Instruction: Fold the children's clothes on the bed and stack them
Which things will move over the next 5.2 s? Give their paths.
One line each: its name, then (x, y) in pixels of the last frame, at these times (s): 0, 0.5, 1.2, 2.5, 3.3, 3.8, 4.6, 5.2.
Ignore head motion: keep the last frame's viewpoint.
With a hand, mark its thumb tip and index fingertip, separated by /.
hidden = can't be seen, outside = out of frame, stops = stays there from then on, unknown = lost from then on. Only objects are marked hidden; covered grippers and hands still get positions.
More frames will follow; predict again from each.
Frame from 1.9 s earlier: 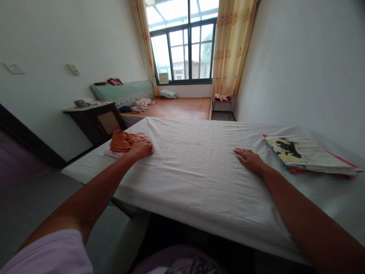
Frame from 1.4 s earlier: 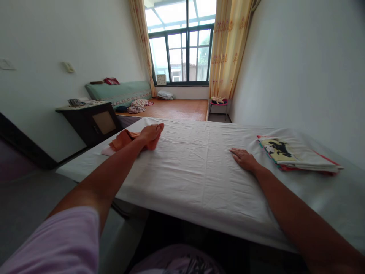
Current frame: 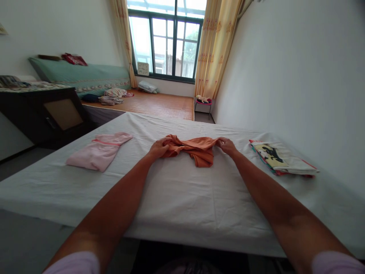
orange cartoon T-shirt: (191, 148) (217, 132) (185, 143) (202, 151) (203, 152) (206, 154) (203, 151) (202, 151)
left hand: (170, 147)/(174, 140) (154, 123)/(156, 117) (159, 140)/(158, 137) (170, 149)/(170, 145) (166, 146)/(166, 144) (168, 178)/(175, 173) (177, 140)/(175, 139) (173, 148)/(173, 146)
right hand: (216, 139)/(215, 141) (281, 86)/(279, 91) (201, 165)/(196, 153) unknown

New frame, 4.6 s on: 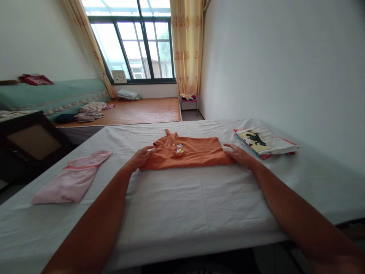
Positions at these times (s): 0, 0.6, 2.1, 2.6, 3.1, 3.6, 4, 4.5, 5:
left hand: (157, 148)/(157, 146) (156, 156)/(157, 154) (157, 155)/(158, 153) (166, 159)/(167, 152) (167, 156)/(168, 151) (166, 146)/(165, 141) (161, 139)/(161, 140) (168, 135)/(166, 136) (157, 150)/(162, 143)
right hand: (223, 150)/(221, 145) (226, 160)/(224, 159) (219, 155)/(215, 147) (203, 158)/(200, 152) (214, 145)/(213, 140) (214, 144)/(213, 140) (214, 143)/(213, 140) (213, 139)/(212, 139) (222, 150)/(219, 148)

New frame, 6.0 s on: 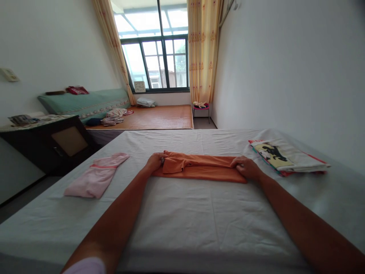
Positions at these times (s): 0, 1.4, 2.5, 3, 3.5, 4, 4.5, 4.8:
orange cartoon T-shirt: (198, 167) (199, 168) (195, 167) (175, 167) (180, 165) (178, 165) stops
left hand: (161, 159)/(169, 156) (180, 163)/(182, 157) (179, 167)/(187, 167) (164, 149)/(169, 152) (168, 159)/(174, 153) (172, 163)/(172, 156) stops
right hand: (238, 166)/(232, 167) (219, 170)/(215, 162) (219, 157)/(219, 157) (173, 147)/(173, 150) (174, 172)/(173, 163) (179, 167)/(178, 160) (183, 164)/(183, 157) (183, 164)/(183, 157)

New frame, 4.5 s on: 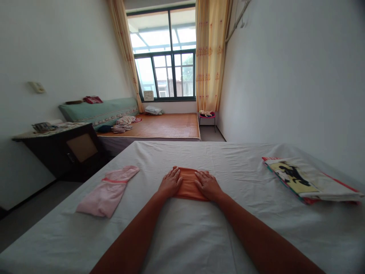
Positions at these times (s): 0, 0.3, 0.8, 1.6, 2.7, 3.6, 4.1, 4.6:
orange cartoon T-shirt: (189, 184) (185, 182) (189, 181) (195, 181) (190, 181) (189, 182) (238, 154) (312, 169)
left hand: (181, 178)/(180, 170) (181, 178)/(180, 170) (181, 178)/(181, 171) (182, 177)/(182, 170) (179, 176)/(181, 171) (176, 175)/(179, 171) (166, 171)/(169, 168) (168, 172)/(170, 169)
right hand: (195, 181)/(195, 173) (195, 181)/(195, 173) (203, 177)/(203, 171) (198, 193)/(192, 183) (200, 190)/(193, 184) (195, 177)/(196, 177) (234, 149)/(231, 147) (334, 173)/(345, 171)

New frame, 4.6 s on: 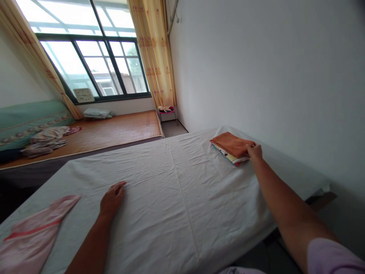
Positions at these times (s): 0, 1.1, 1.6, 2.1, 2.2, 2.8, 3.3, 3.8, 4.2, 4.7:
pink T-shirt with coral collar: (33, 236) (33, 236) outside (113, 187) (133, 181) (144, 178) (135, 182) (137, 183) (137, 179) (146, 180)
left hand: (122, 188)/(126, 183) (123, 190)/(129, 186) (67, 219)/(67, 211) (140, 185)/(144, 182) (151, 190)/(156, 188) (139, 193)/(144, 186) (110, 185)/(109, 186) (106, 187)/(107, 186) (80, 188)/(88, 182) (113, 191)/(111, 182)

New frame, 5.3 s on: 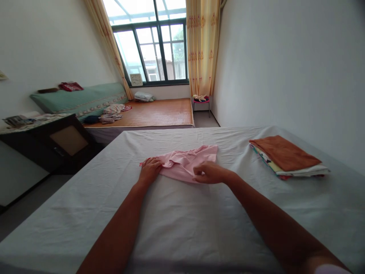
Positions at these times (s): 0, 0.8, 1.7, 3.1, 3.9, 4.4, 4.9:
pink T-shirt with coral collar: (185, 164) (190, 174) (186, 160) (181, 114) (197, 170) (194, 163) (194, 166)
left hand: (161, 167)/(165, 164) (154, 156)/(155, 156) (157, 164)/(157, 157) (148, 113)/(145, 111) (172, 202)/(173, 197) (165, 163)/(164, 160) (160, 182)/(164, 180)
right hand: (196, 182)/(199, 181) (187, 159)/(188, 159) (207, 186)/(202, 186) (249, 109)/(246, 107) (242, 184)/(237, 183) (231, 158)/(231, 152) (236, 173)/(234, 175)

